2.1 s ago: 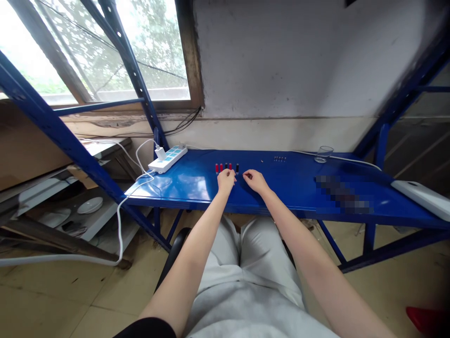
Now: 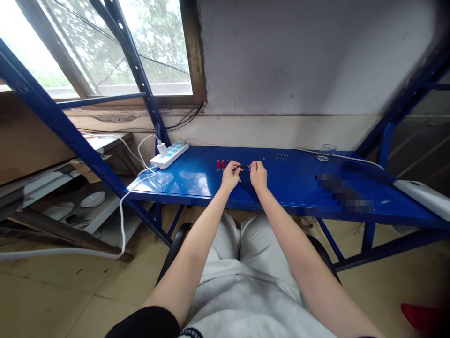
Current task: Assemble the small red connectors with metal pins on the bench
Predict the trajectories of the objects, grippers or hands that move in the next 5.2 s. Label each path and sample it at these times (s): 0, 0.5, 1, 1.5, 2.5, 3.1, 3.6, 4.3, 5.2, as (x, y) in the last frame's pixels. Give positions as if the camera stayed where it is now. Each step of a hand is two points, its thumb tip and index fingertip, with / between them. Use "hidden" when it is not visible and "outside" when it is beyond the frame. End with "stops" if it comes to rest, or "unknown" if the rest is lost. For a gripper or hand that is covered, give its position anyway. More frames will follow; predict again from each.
right hand: (254, 162)/(250, 167) (251, 161)/(253, 171) (250, 161)/(251, 171) (249, 162)/(248, 171) (246, 162)/(249, 167) (249, 161)/(249, 164) (252, 161)/(251, 165) (260, 158)/(258, 162) (241, 166)/(242, 169)

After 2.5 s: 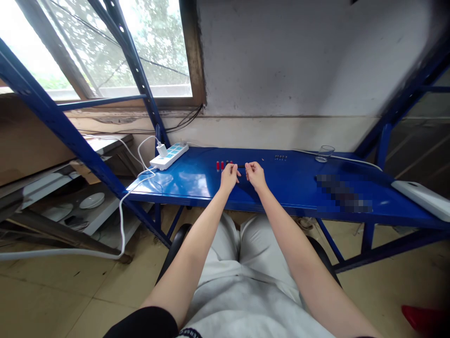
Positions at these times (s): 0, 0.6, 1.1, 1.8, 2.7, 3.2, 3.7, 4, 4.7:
small black connector: (241, 168) (242, 169) (244, 168) (240, 167) (240, 169) (241, 169) (242, 170) (242, 170) (256, 161)
right hand: (246, 163)/(248, 169) (248, 162)/(248, 165) (251, 162)/(250, 166) (259, 159)/(257, 163) (241, 167)/(241, 170) (241, 167)/(241, 171) (240, 173)/(241, 173) (240, 173)/(244, 174) (254, 162)/(257, 162)

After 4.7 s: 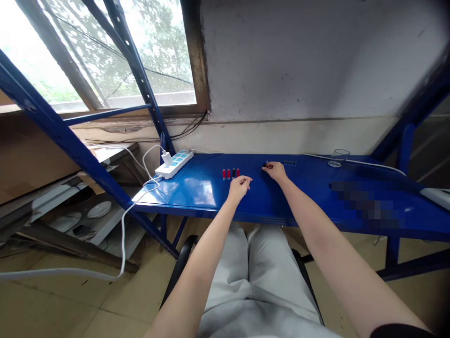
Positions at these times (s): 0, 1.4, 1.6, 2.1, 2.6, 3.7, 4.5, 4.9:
small red connector: (238, 172) (238, 172) (238, 172) (238, 174) (251, 169) (252, 179) (254, 180) (250, 179)
left hand: (249, 180)/(253, 181) (228, 175)/(232, 178) (228, 175)/(232, 178) (228, 175)/(232, 179) (241, 173)/(238, 169) (248, 177)/(248, 175) (249, 175)/(249, 180) (244, 172)/(246, 181)
right hand: (262, 169)/(265, 169) (251, 183)/(251, 179) (242, 181)/(242, 177) (236, 179)/(239, 177) (249, 174)/(249, 172) (257, 177)/(255, 176) (259, 174)/(260, 182) (268, 170)/(266, 182)

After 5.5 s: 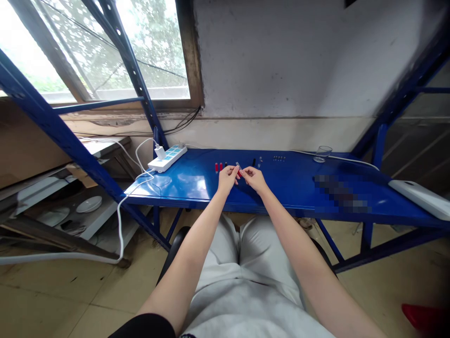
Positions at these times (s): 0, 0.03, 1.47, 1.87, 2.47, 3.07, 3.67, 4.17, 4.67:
small red connector: (240, 173) (240, 173) (241, 171) (242, 169) (262, 162) (255, 162) stops
right hand: (240, 171)/(242, 175) (240, 171)/(242, 174) (238, 175)/(240, 176) (240, 172)/(243, 174) (259, 166)/(263, 168) (254, 166)/(256, 167) (253, 166)/(255, 166) (254, 167)/(256, 167) (258, 169)/(259, 170)

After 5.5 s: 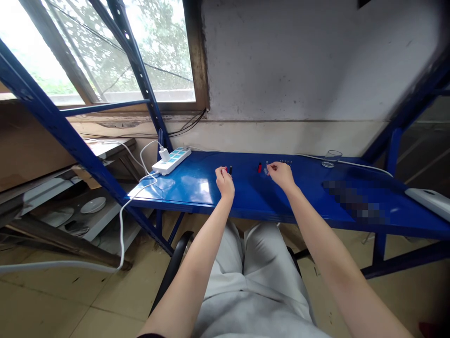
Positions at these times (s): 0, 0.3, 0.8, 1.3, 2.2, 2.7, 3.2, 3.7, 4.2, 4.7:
small black connector: (231, 170) (231, 170) (231, 170) (243, 171) (249, 175) stops
right hand: (268, 167)/(267, 171) (262, 170)/(259, 171) (262, 172)/(259, 174) (261, 174)/(258, 176) (258, 174)/(258, 181) (257, 174)/(257, 180) (257, 175)/(257, 181) (256, 175)/(257, 182) (255, 175)/(256, 182) (253, 177)/(253, 172)

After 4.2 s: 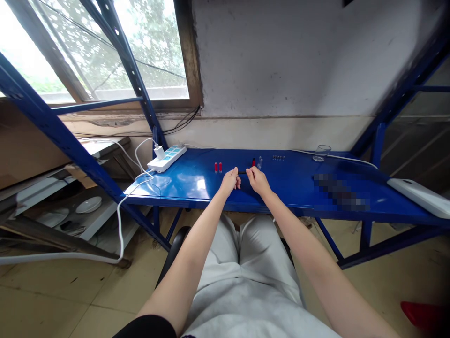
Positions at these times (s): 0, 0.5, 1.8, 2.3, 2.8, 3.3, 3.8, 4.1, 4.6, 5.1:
left hand: (238, 166)/(239, 178) (239, 168)/(239, 172) (239, 169)/(239, 169) (237, 168)/(238, 172) (236, 167)/(235, 177) (236, 166)/(236, 176) (238, 169)/(237, 168) stops
right hand: (247, 170)/(249, 176) (245, 172)/(246, 167) (247, 171)/(246, 174) (246, 171)/(245, 175) (245, 172)/(244, 175) (245, 173)/(244, 173) (247, 170)/(246, 172) (247, 171)/(246, 171) stops

